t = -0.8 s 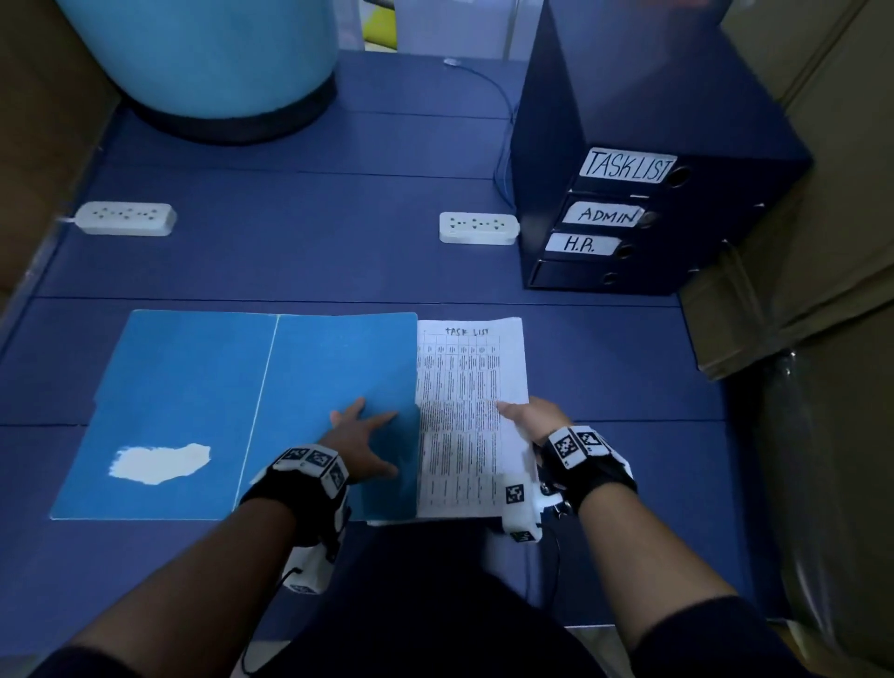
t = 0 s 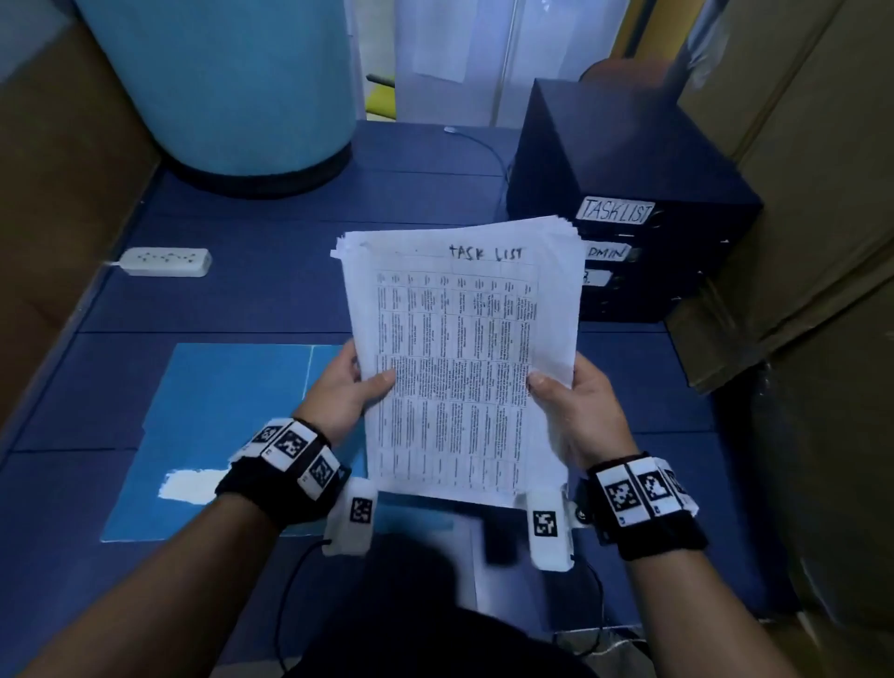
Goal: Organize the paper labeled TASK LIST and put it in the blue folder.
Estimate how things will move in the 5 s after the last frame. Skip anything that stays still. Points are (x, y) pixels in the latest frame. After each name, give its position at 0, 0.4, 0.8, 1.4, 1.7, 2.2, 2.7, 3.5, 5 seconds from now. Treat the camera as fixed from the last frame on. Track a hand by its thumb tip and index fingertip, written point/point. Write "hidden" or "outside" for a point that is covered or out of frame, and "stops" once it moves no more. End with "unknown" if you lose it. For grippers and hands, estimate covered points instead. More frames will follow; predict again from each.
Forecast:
stack of TASK LIST papers: (458, 363) (371, 342) (377, 400) (375, 419) (379, 429) (373, 435) (380, 432) (446, 388) (613, 258)
blue TASK LIST folder: (244, 419) (244, 419) (244, 419) (244, 419) (244, 419) (139, 438) outside (338, 422) (560, 242)
left hand: (399, 378)/(386, 342) (296, 369)/(281, 340) (301, 423)/(294, 402) (311, 431)/(304, 441) (274, 458)/(267, 439) (153, 506)/(102, 488) (174, 403)/(192, 430) (320, 467)/(303, 445) (436, 326)/(414, 258)
right hand: (530, 379)/(525, 346) (444, 382)/(443, 359) (433, 434)/(432, 445) (433, 447)/(426, 439) (436, 458)/(434, 452) (433, 465)/(430, 464) (435, 454)/(440, 457) (450, 413)/(439, 435) (625, 247)/(653, 225)

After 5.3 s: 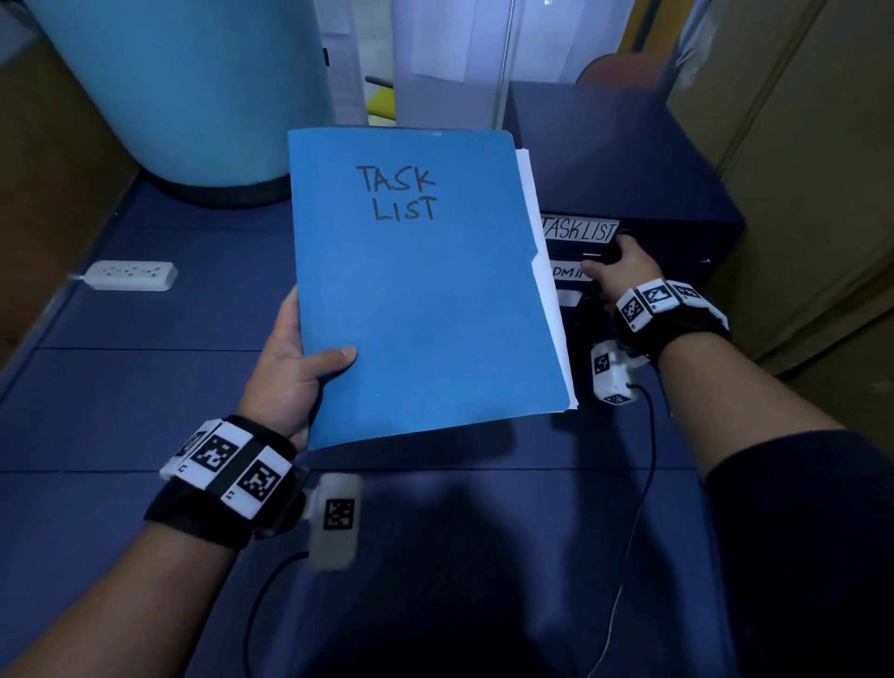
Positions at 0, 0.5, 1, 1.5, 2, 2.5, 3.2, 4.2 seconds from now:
stack of TASK LIST papers: (546, 282) (568, 276) (659, 286) (787, 353) (672, 366) (687, 341) (733, 277) hidden
blue TASK LIST folder: (423, 285) (438, 281) (519, 288) (655, 332) (678, 307) (666, 286) (645, 282) (645, 282)
dark blue drawer labeled TASK LIST: (624, 233) (663, 309) (728, 318) (728, 318) (728, 318) (728, 318) (672, 340) (635, 246)
left hand: (356, 357)/(332, 281) (364, 349)/(346, 271) (435, 345)/(424, 270) (555, 345)/(539, 272) (596, 341)/(585, 298) (606, 290)/(602, 270) (602, 305)/(594, 304) (435, 304)/(450, 301)
right hand: (578, 262)/(603, 243) (629, 380)/(638, 358) (683, 397)/(705, 325) (809, 410)/(809, 394) (824, 359)/(824, 350) (788, 341)/(781, 329) (733, 351)/(755, 337) (621, 252)/(636, 243)

